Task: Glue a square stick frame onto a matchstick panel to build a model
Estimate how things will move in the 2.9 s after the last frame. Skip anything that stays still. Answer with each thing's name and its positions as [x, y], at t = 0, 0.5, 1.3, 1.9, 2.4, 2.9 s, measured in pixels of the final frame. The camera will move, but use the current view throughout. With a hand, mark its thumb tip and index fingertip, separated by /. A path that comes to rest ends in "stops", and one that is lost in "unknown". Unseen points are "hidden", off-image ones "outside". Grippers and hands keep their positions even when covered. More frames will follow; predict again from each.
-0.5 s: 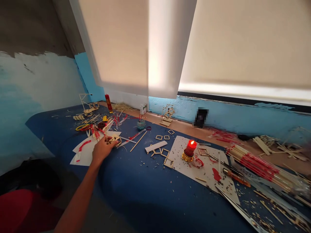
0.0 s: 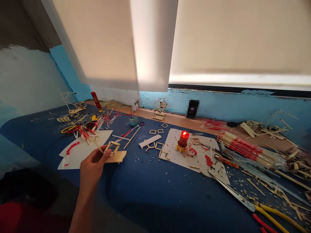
matchstick panel with L-shaped post: [115, 156] [183, 197] [205, 227] [204, 232] outside outside
cube-shaped stick frame: [114, 148] [179, 176] [236, 201] [225, 205] [205, 212] [191, 198]
left hand: [110, 148]/[106, 146] [176, 176]/[176, 167] [192, 187]/[192, 185] [192, 198]/[196, 195] [192, 213]/[193, 226] [177, 199]/[178, 209]

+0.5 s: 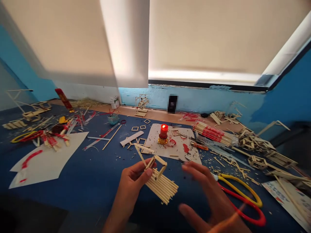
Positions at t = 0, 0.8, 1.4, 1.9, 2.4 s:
matchstick panel with L-shaped post: [160, 185] [178, 205] [177, 210] [174, 223] [173, 223]
cube-shaped stick frame: [156, 166] [200, 177] [192, 182] [178, 193] [167, 183]
left hand: [153, 167]/[154, 159] [167, 174]/[169, 173] [168, 183]/[172, 180] [168, 196]/[169, 207] [153, 188]/[156, 197]
right hand: [175, 202]/[178, 166] [214, 175]/[195, 171] [205, 179]/[192, 173] [185, 183]/[182, 197] [197, 181]/[185, 177]

